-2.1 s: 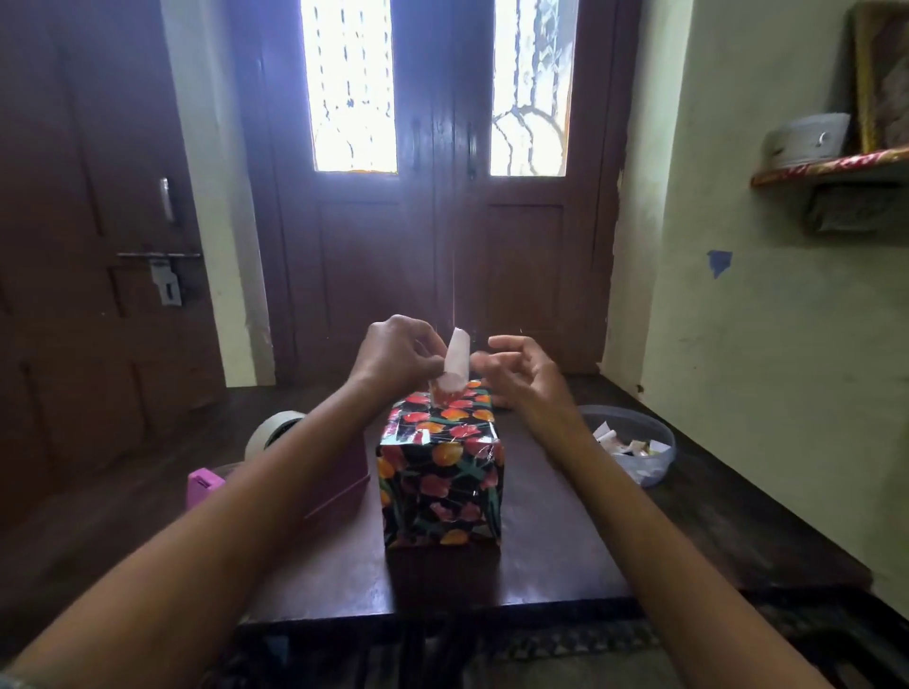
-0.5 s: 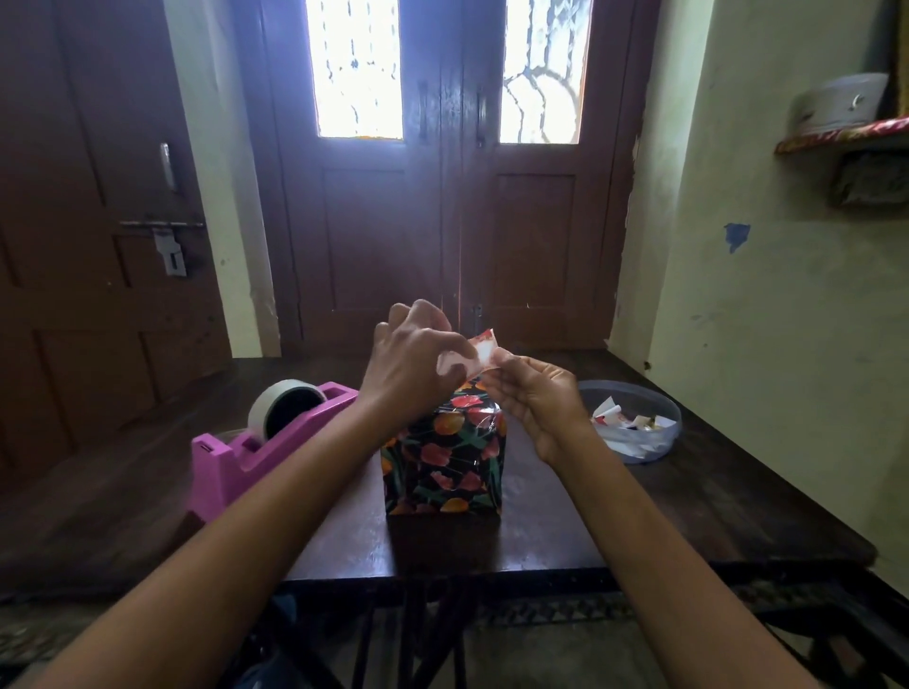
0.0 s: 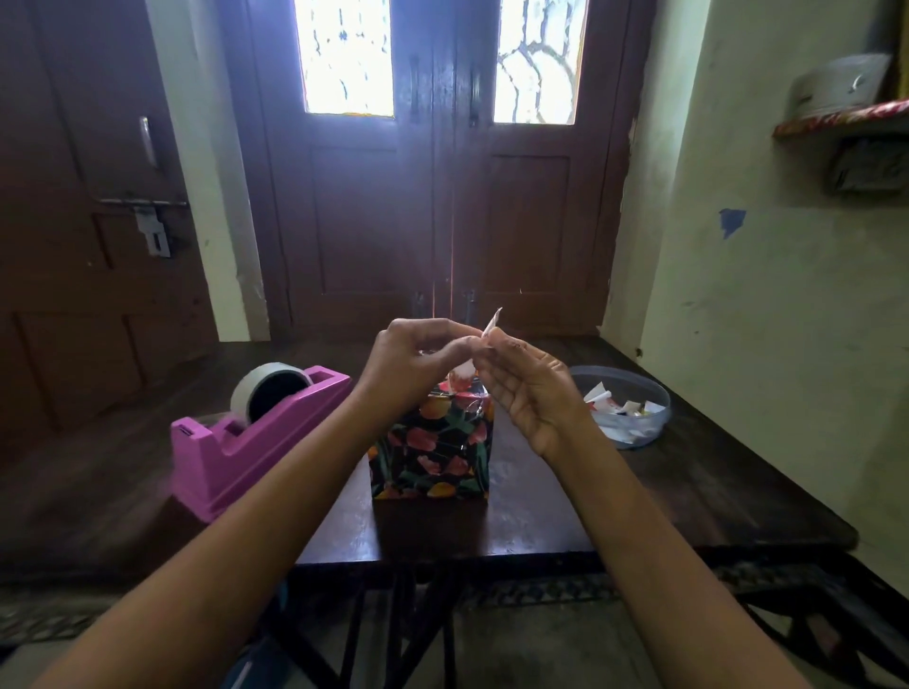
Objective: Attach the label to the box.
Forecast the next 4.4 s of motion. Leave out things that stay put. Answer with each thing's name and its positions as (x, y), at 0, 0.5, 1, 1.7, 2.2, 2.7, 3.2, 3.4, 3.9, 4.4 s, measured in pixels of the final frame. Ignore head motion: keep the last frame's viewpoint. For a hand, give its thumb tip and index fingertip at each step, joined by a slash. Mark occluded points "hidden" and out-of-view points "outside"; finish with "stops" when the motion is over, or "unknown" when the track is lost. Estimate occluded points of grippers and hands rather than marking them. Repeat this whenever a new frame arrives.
left hand: (482, 344)/(492, 335) (483, 349)/(486, 329) (474, 345)/(488, 349) (471, 357)/(484, 349) (482, 363)/(489, 347) (478, 354)/(484, 351) (474, 362)/(479, 355) (473, 365)/(477, 355) (464, 326)/(475, 344) (471, 331)/(479, 347)
right hand: (492, 333)/(479, 334) (491, 346)/(480, 338) (492, 349)/(481, 349) (490, 350)/(479, 340) (496, 356)/(479, 345) (490, 360)/(468, 346) (475, 373)/(471, 342) (479, 371)/(469, 344) (472, 369)/(470, 338) (470, 373)/(472, 339)

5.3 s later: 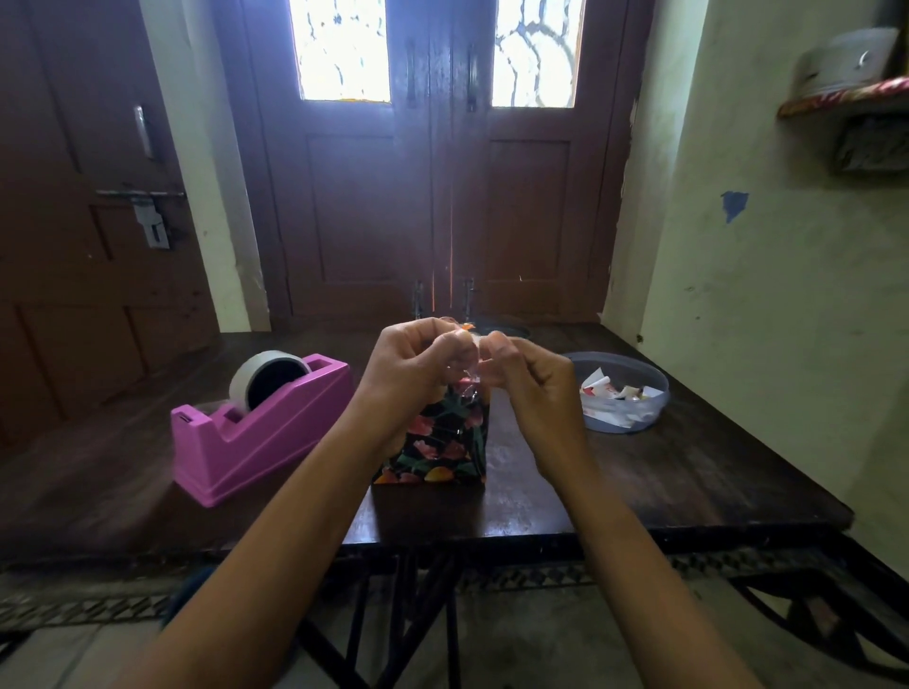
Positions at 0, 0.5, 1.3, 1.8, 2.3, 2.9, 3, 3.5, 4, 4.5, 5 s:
red-bordered gift label: (467, 335) (463, 326) (447, 346) (449, 350) (438, 329) (442, 310) (440, 313) (429, 292) (426, 324) (431, 333) (433, 335)
white backing paper: (481, 345) (484, 344) (559, 437) (547, 458) stops
left hand: (468, 334)/(476, 354) (472, 335)/(480, 353) (416, 315)/(423, 333) (419, 321)/(428, 338) (414, 304)/(426, 318) (408, 322)/(413, 311) (404, 319)/(402, 309) (400, 292)/(398, 286) (401, 320)/(387, 308) (405, 325)/(396, 310) (403, 329)/(395, 337)
right hand: (489, 331)/(464, 336) (492, 332)/(484, 338) (577, 417)/(580, 427) (580, 405)/(576, 422) (421, 342)/(429, 297) (462, 288)/(466, 298) (466, 293)/(470, 305) (455, 288)/(461, 296) (452, 317)/(455, 322) (453, 322)/(462, 322) (458, 331)/(485, 328)

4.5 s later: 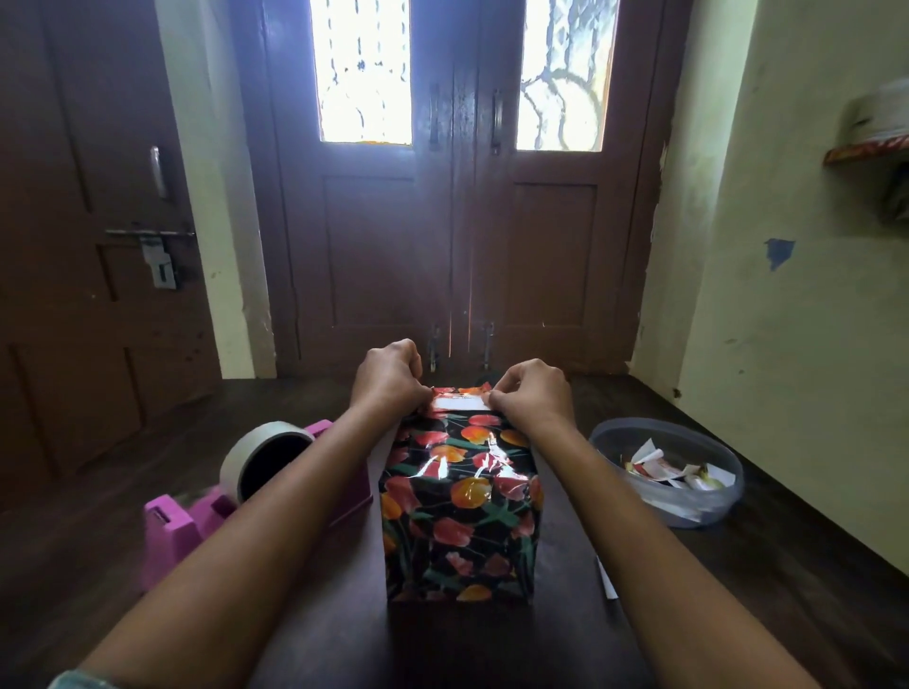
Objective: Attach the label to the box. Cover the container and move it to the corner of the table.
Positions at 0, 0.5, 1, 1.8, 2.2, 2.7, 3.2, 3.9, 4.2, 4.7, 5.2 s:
round dark grey lid: (538, 400) (538, 400) (538, 400) (538, 400) (538, 400) (538, 400) (538, 400) (538, 400) (538, 400) (538, 400) (509, 392)
left hand: (430, 391)/(420, 374) (427, 395)/(418, 403) (425, 384)/(415, 398) (447, 398)/(416, 398) (446, 394)/(417, 396) (434, 404)/(424, 397) (435, 402)/(420, 391) (429, 390)/(443, 386) (438, 414)/(444, 403) (569, 382)/(572, 388) (574, 410)/(554, 396)
right hand: (486, 388)/(495, 387) (490, 397)/(521, 394) (491, 399)/(520, 393) (488, 369)/(505, 391) (493, 407)/(505, 402) (438, 402)/(510, 389) (509, 414)/(504, 402) (473, 411)/(469, 394) (493, 418)/(483, 403) (664, 441)/(678, 402) (678, 490)/(714, 445)

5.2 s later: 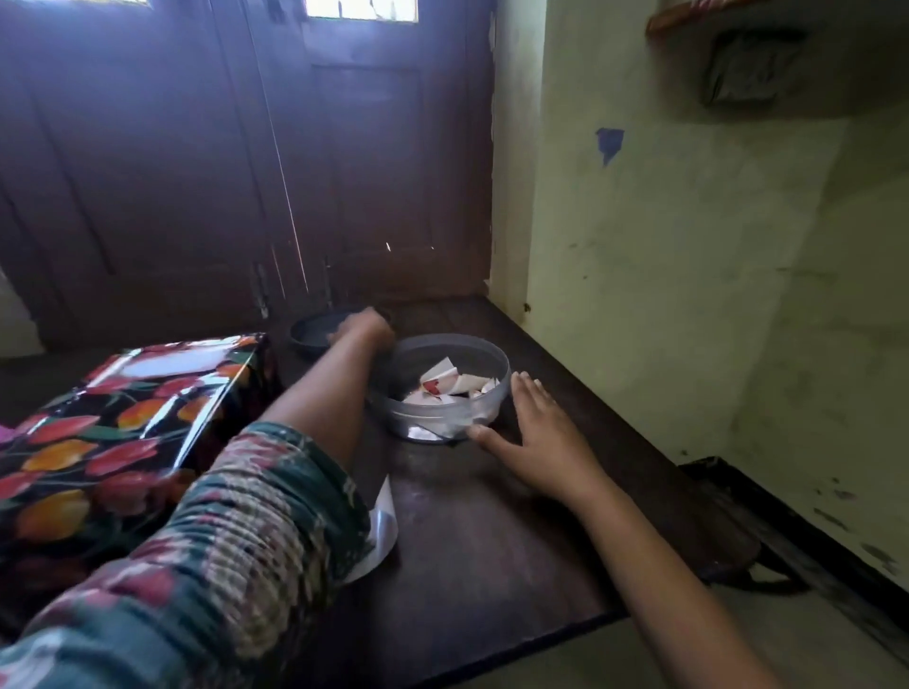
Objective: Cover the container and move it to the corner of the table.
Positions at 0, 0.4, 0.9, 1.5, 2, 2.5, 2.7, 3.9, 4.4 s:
round clear plastic container: (442, 388) (436, 385) (446, 398) (450, 424) (457, 421) (460, 423) (460, 423) (457, 361) (458, 325)
round dark grey lid: (324, 332) (334, 330) (370, 244) (452, 356) (462, 371) (464, 372) (464, 373) (455, 331) (457, 299)
left hand: (393, 343)/(375, 330) (373, 344)/(351, 338) (350, 201)/(340, 199) (390, 343)/(372, 360) (415, 384)/(402, 388) (430, 389)/(398, 388) (429, 392)/(405, 401) (449, 353)/(446, 331) (446, 313)/(444, 297)
right hand: (469, 422)/(518, 363) (459, 382)/(498, 343) (493, 386)/(509, 361) (518, 362)/(514, 396) (515, 361)/(526, 375) (497, 377)/(533, 383) (500, 378)/(531, 385) (478, 355)/(486, 315) (467, 337)/(479, 285)

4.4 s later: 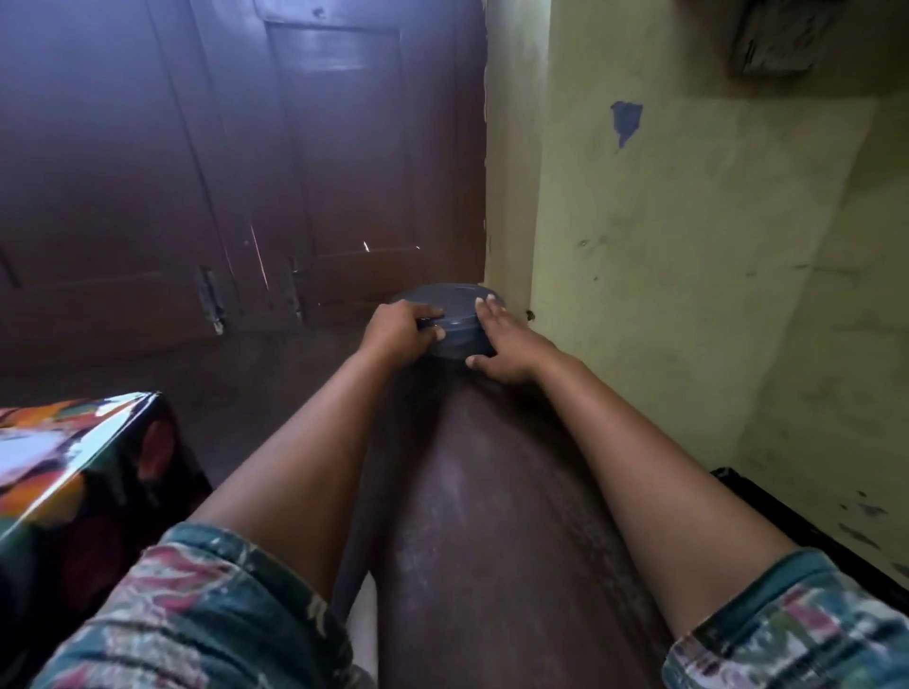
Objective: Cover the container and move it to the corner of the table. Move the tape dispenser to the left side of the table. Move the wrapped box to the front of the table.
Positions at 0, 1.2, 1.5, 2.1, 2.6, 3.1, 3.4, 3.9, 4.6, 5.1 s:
red-bordered gift label: (21, 452) (21, 452) (21, 452) (21, 452) (21, 452) (21, 452) (21, 452) (21, 452) (40, 316) (79, 253)
floral wrapped box: (78, 511) (78, 511) (78, 511) (78, 511) (78, 511) (78, 511) (78, 511) (78, 511) (66, 429) (93, 341)

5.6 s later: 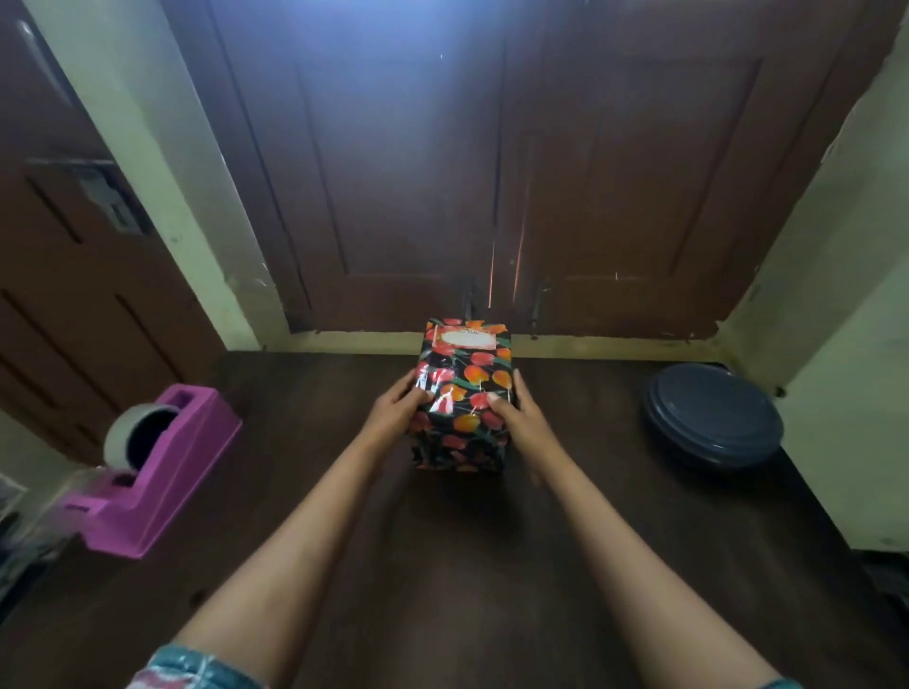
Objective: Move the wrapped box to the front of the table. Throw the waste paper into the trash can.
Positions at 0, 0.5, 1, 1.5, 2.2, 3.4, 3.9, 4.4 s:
white backing paper: outside outside outside outside (160, 608) outside outside outside
left hand: (430, 395)/(426, 365) (408, 458)/(398, 443) outside/(614, 662) (599, 687)/outside (141, 621)/(150, 595) outside outside outside
right hand: (481, 395)/(508, 364) (564, 493)/(573, 460) outside outside/(691, 647) (248, 606)/(249, 535) outside outside outside

